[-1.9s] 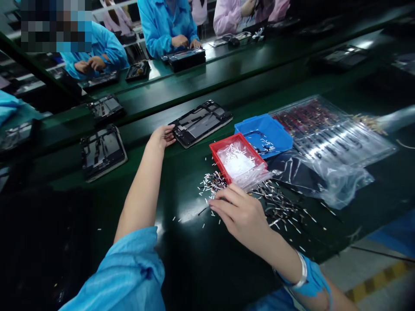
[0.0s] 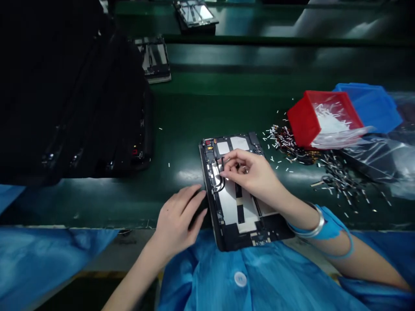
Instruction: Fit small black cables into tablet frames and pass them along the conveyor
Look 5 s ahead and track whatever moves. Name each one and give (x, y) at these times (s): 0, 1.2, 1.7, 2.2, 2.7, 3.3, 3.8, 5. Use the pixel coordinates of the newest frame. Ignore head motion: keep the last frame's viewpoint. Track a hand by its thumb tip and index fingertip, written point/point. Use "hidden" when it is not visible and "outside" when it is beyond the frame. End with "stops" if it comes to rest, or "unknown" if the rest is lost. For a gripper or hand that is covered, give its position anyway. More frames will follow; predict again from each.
black tablet frame: (241, 191) (240, 185) (238, 184) (239, 186) (243, 186) (242, 187) (241, 187) (205, 178)
small black cable: (221, 175) (220, 173) (220, 171) (219, 166) (223, 173) (220, 167) (219, 168) (212, 154)
left hand: (201, 208)/(209, 191) (222, 211)/(223, 186) (224, 214)/(225, 187) (227, 211)/(225, 184) (221, 199)/(226, 179) (224, 208)/(226, 185) (225, 208)/(227, 185) (204, 211)/(198, 177)
right hand: (220, 173)/(219, 163) (220, 164)/(222, 166) (221, 163)/(220, 166) (227, 154)/(224, 148) (257, 162)/(254, 163) (217, 158)/(222, 160) (219, 158)/(221, 160) (263, 189)/(252, 167)

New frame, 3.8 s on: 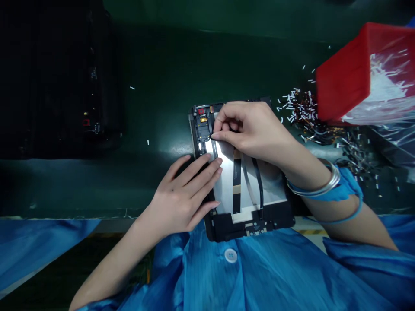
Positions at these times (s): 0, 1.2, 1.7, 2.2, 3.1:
black tablet frame: (240, 171) (234, 163) (211, 53) hidden hidden
small black cable: (214, 149) (204, 129) hidden hidden hidden
small black cable: hidden hidden (388, 176) (381, 175) (333, 146)
left hand: (219, 200)/(223, 172) (190, 208)/(182, 165) unknown
right hand: (214, 134)/(217, 137) (273, 181)/(259, 147) (401, 181)/(393, 179) (381, 170)/(370, 172) (352, 138)/(352, 137)

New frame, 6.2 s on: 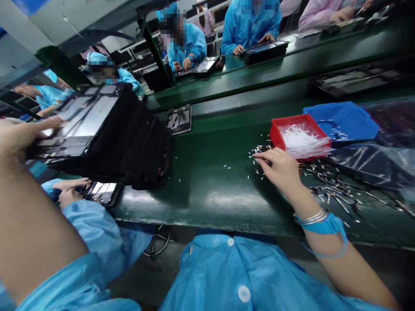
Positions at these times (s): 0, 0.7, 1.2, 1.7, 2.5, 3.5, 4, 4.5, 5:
black tablet frame: (162, 145) (227, 194) (222, 192) stops
small black cable: (254, 155) (276, 143) (214, 184) (213, 192) (214, 191) (215, 188) stops
right hand: (258, 157)/(252, 159) (264, 152)/(268, 149) (211, 184)/(215, 183) (211, 186)/(214, 188) (210, 182)/(215, 185) (216, 183)/(215, 186) (217, 180)/(215, 182) stops

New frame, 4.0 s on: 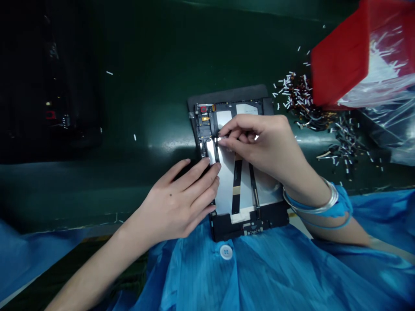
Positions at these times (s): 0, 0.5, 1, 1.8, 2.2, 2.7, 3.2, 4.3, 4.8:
black tablet frame: (239, 164) (237, 163) (237, 163) (233, 167) (204, 83) (233, 138) (234, 130) (183, 126) (164, 41)
small black cable: (217, 150) (217, 151) (217, 152) (208, 146) (216, 19) (211, 114) (209, 103) (195, 82) hidden
left hand: (215, 204)/(218, 182) (214, 205)/(219, 181) (217, 205)/(220, 179) (207, 223)/(193, 179) (205, 127)/(183, 72) (201, 147)/(200, 112) (215, 141)/(212, 108) (188, 161)/(167, 123) unknown
right hand: (221, 142)/(218, 144) (220, 141)/(221, 147) (220, 140)/(219, 147) (268, 177)/(263, 151) (354, 145)/(328, 138) (225, 92)/(217, 90) (209, 90)/(215, 91) (284, 145)/(268, 120) (393, 167)/(380, 168)

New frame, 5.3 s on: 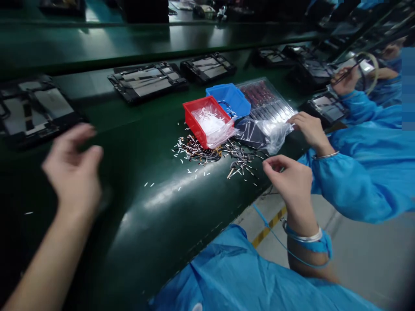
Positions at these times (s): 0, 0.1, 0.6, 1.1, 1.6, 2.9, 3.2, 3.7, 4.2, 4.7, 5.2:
black tablet frame: (148, 81) (148, 81) (148, 81) (148, 81) (148, 81) (132, 77) (128, 76) (93, 182) (162, 217) stops
small black cable: (261, 158) (245, 159) (176, 176) (180, 170) (164, 174) (176, 155) (173, 160) (187, 151) (125, 226) (112, 248) (119, 242)
left hand: (116, 150)/(112, 134) (150, 163)/(154, 154) (179, 182)/(180, 185) (173, 185)/(178, 179) (165, 178)/(165, 157) unknown
right hand: (261, 163)/(259, 166) (247, 163)/(245, 166) (183, 176)/(182, 179) (191, 160)/(185, 164) (163, 176)/(162, 180) (189, 149)/(178, 151) (187, 151)/(176, 153) (190, 149)/(185, 151) (120, 233)/(127, 222) (111, 244)/(109, 240) (113, 229)/(116, 230)

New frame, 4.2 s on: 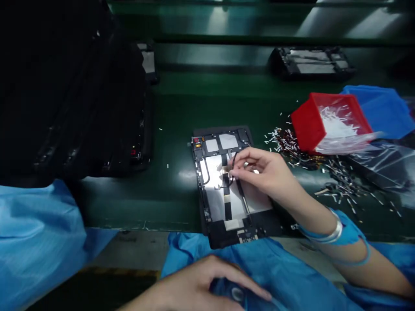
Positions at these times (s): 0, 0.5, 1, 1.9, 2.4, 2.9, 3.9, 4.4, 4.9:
black tablet frame: (233, 186) (233, 186) (233, 183) (233, 182) (232, 181) (232, 181) (232, 181) (232, 181) (221, 179)
small black cable: (232, 168) (208, 179) (209, 178) (210, 175) (208, 173) (208, 168) (208, 168) (209, 179) (200, 171)
left hand: (250, 300)/(274, 290) (195, 209)/(196, 193) (197, 208)/(203, 191) (208, 210)/(210, 187) (209, 212)/(211, 187) (211, 210)/(211, 185) (211, 206)/(212, 185) (211, 188)/(214, 169) (202, 222)/(190, 188)
right hand: (228, 171)/(232, 166) (207, 175)/(208, 172) (210, 167)/(210, 169) (210, 166)/(210, 168) (210, 167)/(209, 168) (208, 161)/(208, 164) (209, 162)/(208, 164) (224, 154)/(221, 148) (247, 187)/(244, 170)

